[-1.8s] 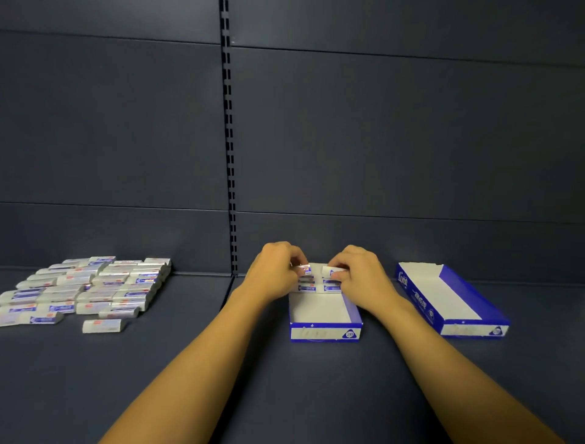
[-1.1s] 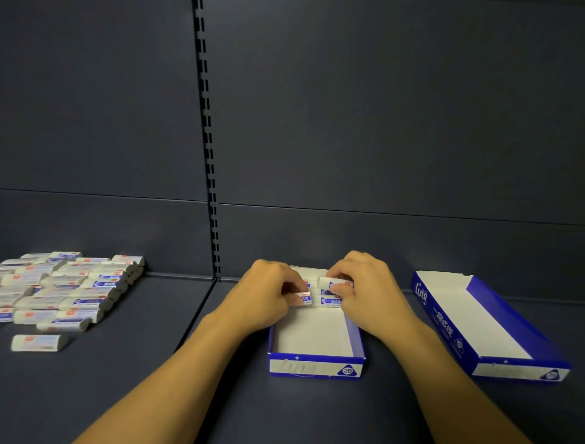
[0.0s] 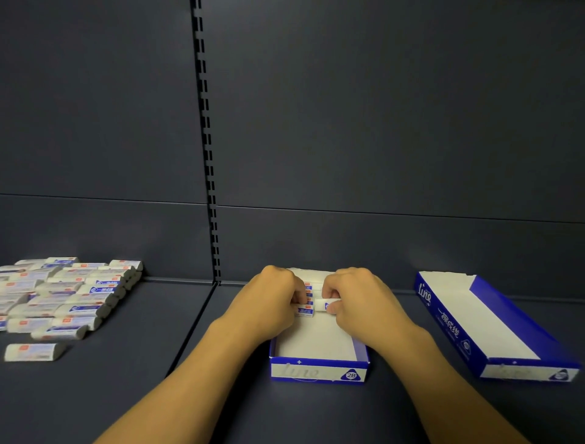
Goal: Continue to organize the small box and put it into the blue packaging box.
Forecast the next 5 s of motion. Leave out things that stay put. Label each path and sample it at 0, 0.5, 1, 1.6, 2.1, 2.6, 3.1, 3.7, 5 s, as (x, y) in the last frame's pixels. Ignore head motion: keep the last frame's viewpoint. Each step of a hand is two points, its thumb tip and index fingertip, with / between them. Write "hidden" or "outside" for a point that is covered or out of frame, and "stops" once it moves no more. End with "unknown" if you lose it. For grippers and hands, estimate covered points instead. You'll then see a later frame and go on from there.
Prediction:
left hand: (290, 302)/(305, 299) (295, 300)/(305, 297) (298, 286)/(310, 273) (246, 296)/(262, 284) (39, 365)/(72, 339) outside outside outside outside
right hand: (326, 306)/(321, 290) (324, 310)/(322, 297) (322, 307)/(319, 293) (315, 290)/(310, 275) (207, 337)/(196, 320) (35, 408)/(37, 377) outside outside outside

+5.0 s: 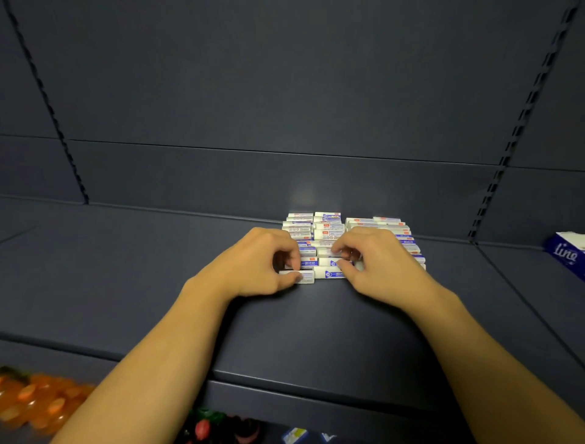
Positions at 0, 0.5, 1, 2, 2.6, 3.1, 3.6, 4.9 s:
small white eraser box with blue label: (300, 276) (301, 279) (299, 275) (292, 265) (359, 259) (539, 304) outside outside
small white eraser box with blue label: (329, 273) (330, 273) (331, 274) (334, 268) (426, 276) outside outside outside
left hand: (298, 277)/(294, 271) (303, 286)/(303, 274) (302, 288)/(299, 273) (294, 268)/(297, 260) (355, 260)/(361, 255) (527, 304)/(539, 298) outside outside
right hand: (341, 261)/(332, 254) (337, 270)/(330, 265) (336, 271)/(329, 265) (338, 272)/(332, 266) (439, 280)/(424, 267) outside outside outside

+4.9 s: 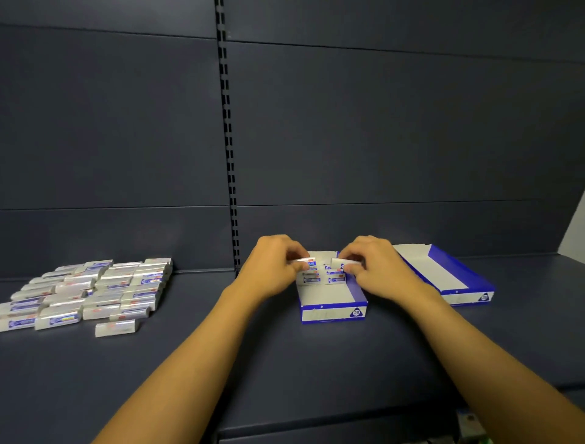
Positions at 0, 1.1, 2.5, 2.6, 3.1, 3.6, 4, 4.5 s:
small white eraser box with blue label: (305, 264) (316, 283) (314, 287) (314, 287) (314, 287) (314, 287) (314, 287) hidden
small white eraser box with blue label: (344, 265) (335, 271) (338, 285) (338, 285) (338, 285) (338, 285) (338, 285) hidden
left hand: (308, 263)/(307, 258) (316, 281)/(317, 274) (294, 263)/(299, 257) (274, 265)/(279, 258) (144, 314)/(159, 304) outside outside outside
right hand: (342, 269)/(337, 260) (334, 272)/(328, 262) (335, 266)/(330, 255) (331, 262)/(325, 251) (242, 306)/(229, 294) (144, 326)/(132, 314) (47, 347)/(42, 333) (58, 299)/(51, 287)

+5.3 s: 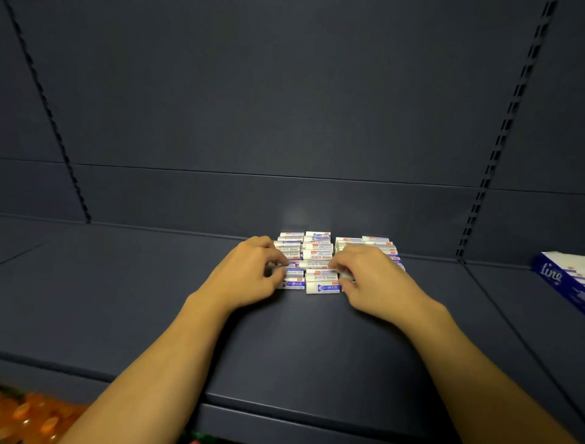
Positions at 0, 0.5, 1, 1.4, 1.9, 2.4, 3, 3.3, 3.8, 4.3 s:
small white eraser box with blue label: (293, 273) (290, 269) (286, 260) (286, 263) (310, 265) (392, 292) outside outside outside outside
small white eraser box with blue label: (323, 287) (323, 287) (321, 289) (320, 293) (355, 274) (496, 319) outside outside outside outside
left hand: (284, 267)/(289, 262) (282, 270)/(286, 263) (277, 260)/(288, 251) (276, 263)/(289, 256) (302, 267)/(312, 259) (383, 288)/(392, 284) outside outside outside outside
right hand: (343, 275)/(328, 267) (333, 280)/(321, 270) (319, 294)/(326, 282) (316, 293)/(318, 283) (365, 270)/(354, 260) (508, 324)/(502, 313) outside outside outside outside

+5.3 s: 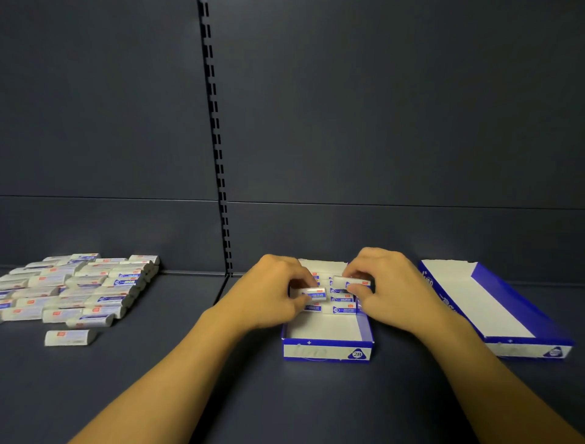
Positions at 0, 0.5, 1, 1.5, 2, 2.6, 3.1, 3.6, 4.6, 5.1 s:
small white eraser box with blue label: (312, 294) (311, 306) (310, 315) (311, 316) (314, 316) (310, 326) (310, 326) (310, 326) hidden hidden
small white eraser box with blue label: (351, 283) (347, 286) (341, 294) (337, 315) (336, 317) (346, 330) (346, 330) (346, 330) hidden hidden
left hand: (310, 295)/(318, 286) (305, 302)/(318, 296) (300, 304)/(315, 301) (306, 309)/(310, 304) (309, 308)/(314, 301) (233, 304)/(248, 294) (24, 405)/(57, 386) outside outside outside
right hand: (345, 286)/(342, 272) (340, 291)/(336, 276) (337, 296)/(331, 282) (337, 315)/(331, 305) (331, 317)/(325, 302) (329, 301)/(320, 282) (251, 353)/(244, 333) (115, 375)/(120, 359) (21, 306)/(24, 298) (22, 297)/(24, 293)

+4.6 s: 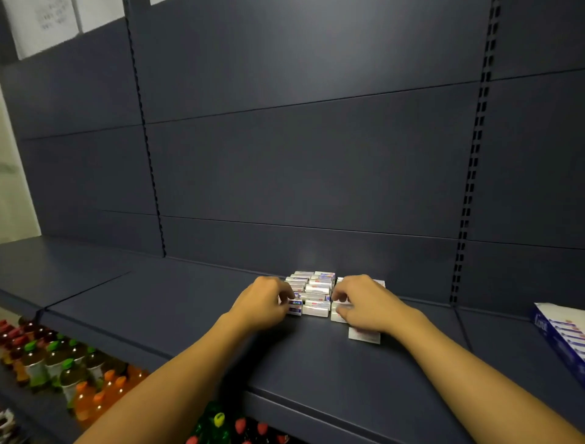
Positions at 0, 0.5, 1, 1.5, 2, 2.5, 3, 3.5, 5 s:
small white eraser box with blue label: (294, 310) (293, 308) (279, 304) (276, 307) (309, 322) (404, 357) outside outside outside
small white eraser box with blue label: (315, 310) (315, 310) (310, 309) (308, 311) (340, 327) (476, 384) outside outside outside
left hand: (284, 300)/(292, 297) (292, 309)/(295, 306) (277, 303)/(282, 297) (275, 305)/(279, 300) (304, 319)/(310, 316) (396, 353)/(404, 352) outside outside outside
right hand: (339, 305)/(333, 299) (325, 299)/(320, 296) (319, 310)/(316, 310) (308, 315)/(305, 308) (336, 329)/(333, 316) (478, 393)/(480, 384) outside outside outside

